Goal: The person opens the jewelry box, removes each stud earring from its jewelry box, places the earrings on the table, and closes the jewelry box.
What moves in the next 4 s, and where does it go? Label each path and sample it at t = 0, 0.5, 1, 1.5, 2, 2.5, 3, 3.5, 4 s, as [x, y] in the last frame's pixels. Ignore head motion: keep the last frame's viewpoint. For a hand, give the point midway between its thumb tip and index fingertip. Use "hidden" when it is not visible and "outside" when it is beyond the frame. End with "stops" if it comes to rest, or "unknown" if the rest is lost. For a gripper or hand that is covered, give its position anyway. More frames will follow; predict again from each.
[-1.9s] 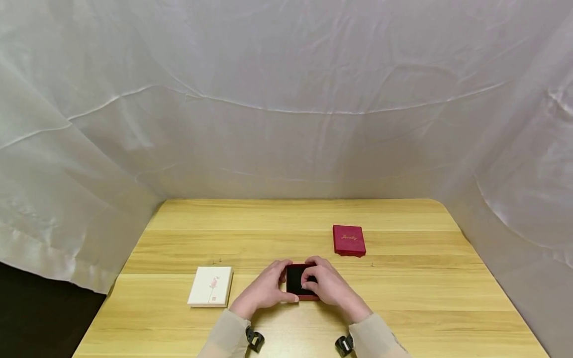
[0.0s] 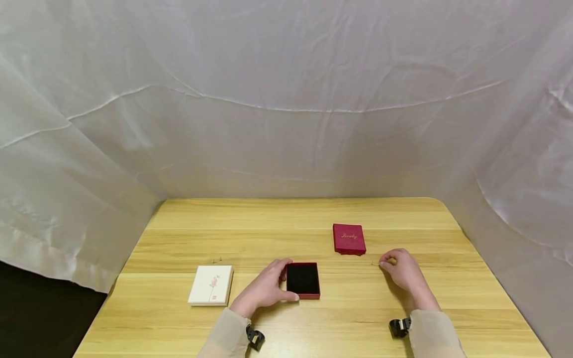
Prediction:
right hand: [383, 264] [382, 264] [383, 263] [385, 262] [385, 256] [370, 242] [356, 237] [353, 238] [350, 237]

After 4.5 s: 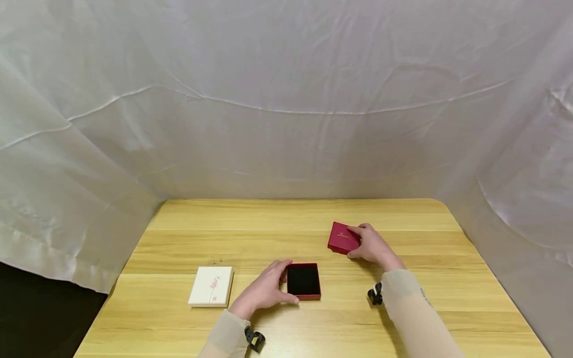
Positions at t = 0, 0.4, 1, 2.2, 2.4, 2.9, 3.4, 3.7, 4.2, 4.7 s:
red jewelry box lid with gold lettering: [344, 238] [340, 238] [321, 246] [305, 267] [304, 270] [304, 276] [304, 278] stops
left hand: [297, 278] [296, 276] [295, 263] [297, 266] [296, 269] [296, 275] [295, 277] stops
right hand: [349, 240] [346, 240] [326, 250] [311, 270] [310, 274] [310, 279] [309, 282] stops

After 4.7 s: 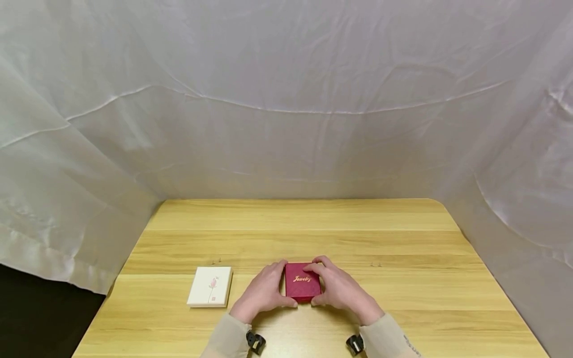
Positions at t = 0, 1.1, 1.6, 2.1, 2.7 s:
red jewelry box base with black insert: [303, 298] [306, 301] [330, 302] [356, 301] [380, 304]
red jewelry box lid with gold lettering: [303, 280] [306, 282] [328, 282] [354, 281] [377, 285]
left hand: [294, 281] [298, 280] [319, 281] [343, 283] [365, 289]
right hand: [308, 285] [311, 277] [334, 276] [361, 275] [384, 273]

